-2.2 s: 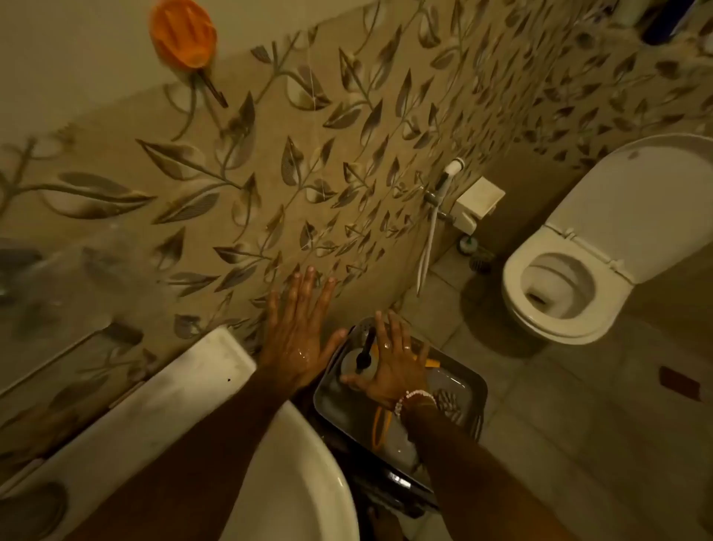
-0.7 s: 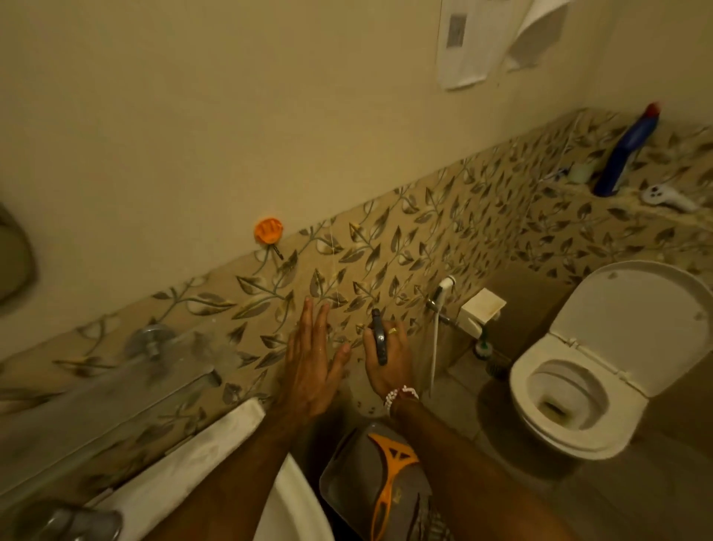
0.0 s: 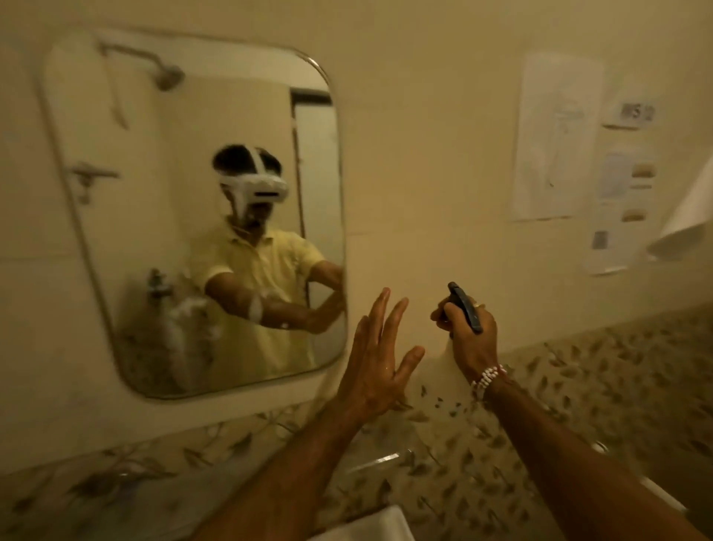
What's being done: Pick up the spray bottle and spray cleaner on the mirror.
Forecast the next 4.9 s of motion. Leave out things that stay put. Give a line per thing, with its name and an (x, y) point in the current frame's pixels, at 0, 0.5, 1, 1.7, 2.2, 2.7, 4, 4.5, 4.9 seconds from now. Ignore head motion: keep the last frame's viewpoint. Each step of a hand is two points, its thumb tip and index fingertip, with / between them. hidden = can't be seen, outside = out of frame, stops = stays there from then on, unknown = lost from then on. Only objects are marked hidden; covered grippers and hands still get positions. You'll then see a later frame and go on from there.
translucent spray bottle with black trigger: (450, 363) (347, 300) (298, 248) (323, 244) (228, 233) (226, 344) (364, 323) (367, 385) (301, 391)
left hand: (421, 344)/(403, 297) (240, 274)/(233, 227) (151, 266)/(137, 196) (136, 268)/(133, 197) (121, 256)/(126, 186) (123, 263)/(127, 191) (117, 284)/(128, 202) (119, 275)/(126, 198) (116, 273)/(125, 198)
right hand: (446, 305)/(439, 309) (341, 230)/(329, 236) (286, 162)/(271, 176) (309, 152)/(296, 174) (193, 117)/(192, 149) (192, 244)/(190, 267) (358, 240)/(351, 256) (357, 307)/(351, 327) (284, 306)/(282, 323)

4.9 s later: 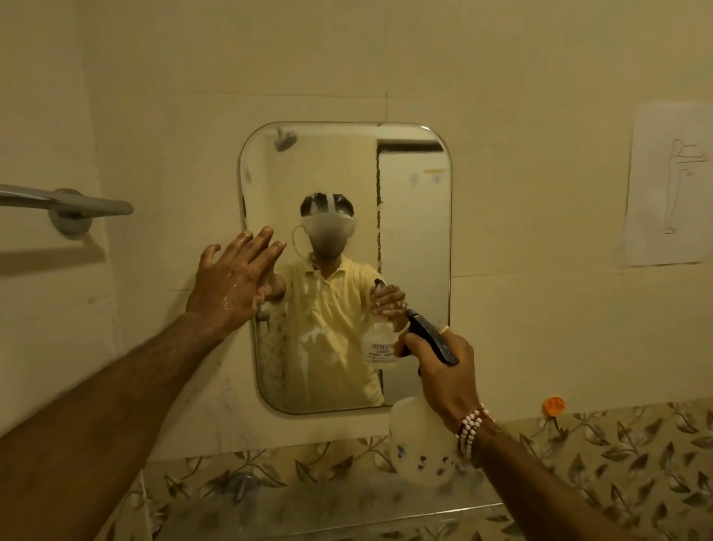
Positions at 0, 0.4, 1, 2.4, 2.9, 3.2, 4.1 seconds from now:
translucent spray bottle with black trigger: (424, 415) (368, 442) (341, 510) (474, 518) (488, 519) (503, 518) outside
left hand: (260, 299)/(274, 239) (259, 298)/(274, 239) (259, 298)/(277, 239) (262, 300)/(277, 241) (298, 309)/(299, 259) (383, 354)/(378, 302) (640, 526)/(622, 464)
right hand: (403, 336)/(401, 351) (340, 357)/(341, 372) (322, 424)/(324, 442) (462, 431)/(457, 450) (471, 429)/(476, 461) (493, 431)/(495, 457) (685, 538)/outside

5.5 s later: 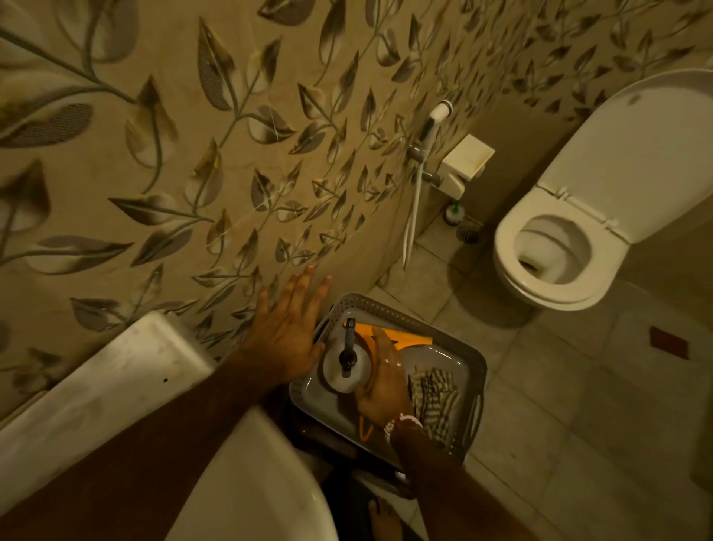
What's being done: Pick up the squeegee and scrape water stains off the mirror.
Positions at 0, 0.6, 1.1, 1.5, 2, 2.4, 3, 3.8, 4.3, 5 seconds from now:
orange squeegee: (377, 355) (381, 358) (406, 309) (422, 119) hidden hidden hidden hidden hidden hidden
left hand: (329, 339)/(324, 271) (324, 333)/(312, 265) (343, 280)/(324, 192) (330, 24)/outside unknown
right hand: (354, 378)/(375, 334) (381, 369)/(376, 375) (409, 319)/(392, 326) (432, 128)/(400, 138) unknown

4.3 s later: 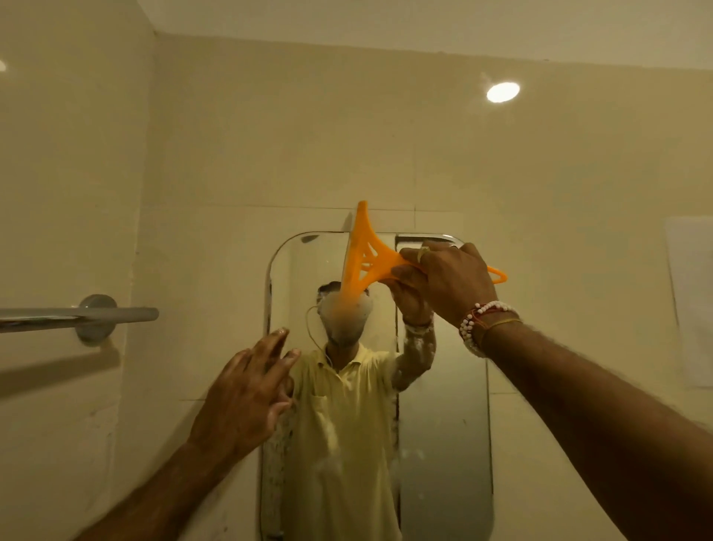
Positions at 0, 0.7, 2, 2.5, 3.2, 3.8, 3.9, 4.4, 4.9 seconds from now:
orange squeegee: (388, 264) (476, 273) (361, 338) (321, 345) (344, 376) (488, 357) (494, 368) (449, 416) (297, 431)
left hand: (287, 423)/(291, 361) (283, 419)/(290, 356) (276, 282)/(294, 258) (287, 270)/(290, 263) (318, 311)/(297, 265) (323, 319)/(323, 263) (323, 318)/(325, 260) (319, 317)/(322, 259) (310, 311)/(324, 257)
right hand: (398, 262)/(406, 257) (484, 277)/(493, 270) (351, 336)/(338, 360) (305, 348)/(301, 375) (343, 386)/(357, 395) (495, 361)/(504, 361) (497, 374)/(502, 381) (444, 417)/(425, 458) (287, 434)/(266, 480)

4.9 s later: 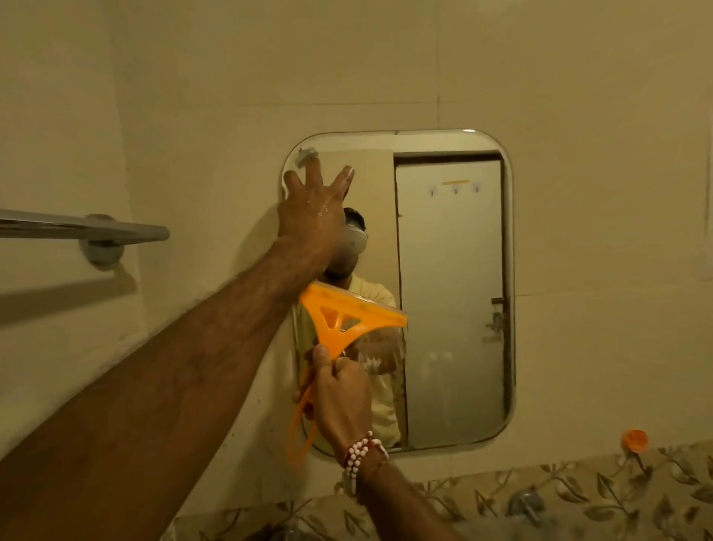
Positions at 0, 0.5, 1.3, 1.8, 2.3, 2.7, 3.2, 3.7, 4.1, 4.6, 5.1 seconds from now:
orange squeegee: (333, 340) (354, 375) (522, 351) (493, 400) (373, 425) (340, 452) (366, 451) (419, 455) (521, 451) (546, 457) (583, 474)
left hand: (332, 224)/(343, 162) (342, 247)/(350, 174) (357, 252)/(352, 172) (351, 256)/(353, 174) (347, 260)/(351, 177) (364, 284)/(353, 184) (369, 339)/(372, 252) (369, 367)/(376, 288) (372, 362)/(375, 286) (368, 361)/(374, 287) (370, 367)/(376, 296)
right hand: (323, 343)/(309, 385) (351, 386)/(369, 421) (526, 359)/(567, 396) (486, 404)/(471, 449) (356, 425)/(331, 468) (333, 458)/(331, 508) (365, 467)/(386, 497) (426, 474)/(464, 498) (521, 467)/(560, 499) (545, 474)/(587, 511) (578, 488)/(628, 535)

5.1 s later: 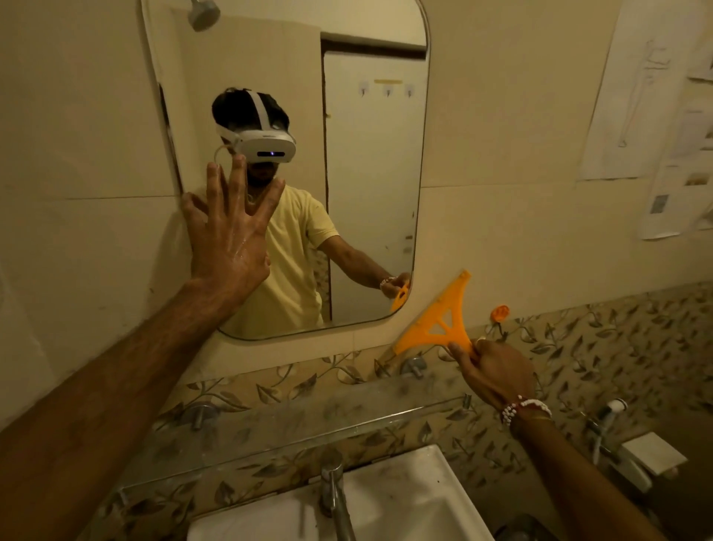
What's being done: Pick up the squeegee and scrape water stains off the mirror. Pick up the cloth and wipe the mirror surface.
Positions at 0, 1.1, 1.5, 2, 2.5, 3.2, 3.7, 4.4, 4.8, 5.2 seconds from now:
orange squeegee: (451, 332) (545, 373) (585, 441) outside outside outside outside outside hidden hidden
checked cloth: hidden outside outside outside outside outside outside (544, 383) (456, 296) (394, 165)
left hand: (274, 254)/(277, 176) (488, 358)/(480, 324) (545, 413)/(540, 383) (560, 518)/(551, 497) outside outside outside (539, 382)/(541, 375) (457, 288)/(464, 278) (374, 186)/(381, 167)
right hand: (449, 346)/(477, 372) (556, 381)/(567, 413) (595, 442)/(584, 461) outside outside outside outside (548, 388)/(558, 369) (445, 308)/(462, 267) (392, 171)/(406, 120)

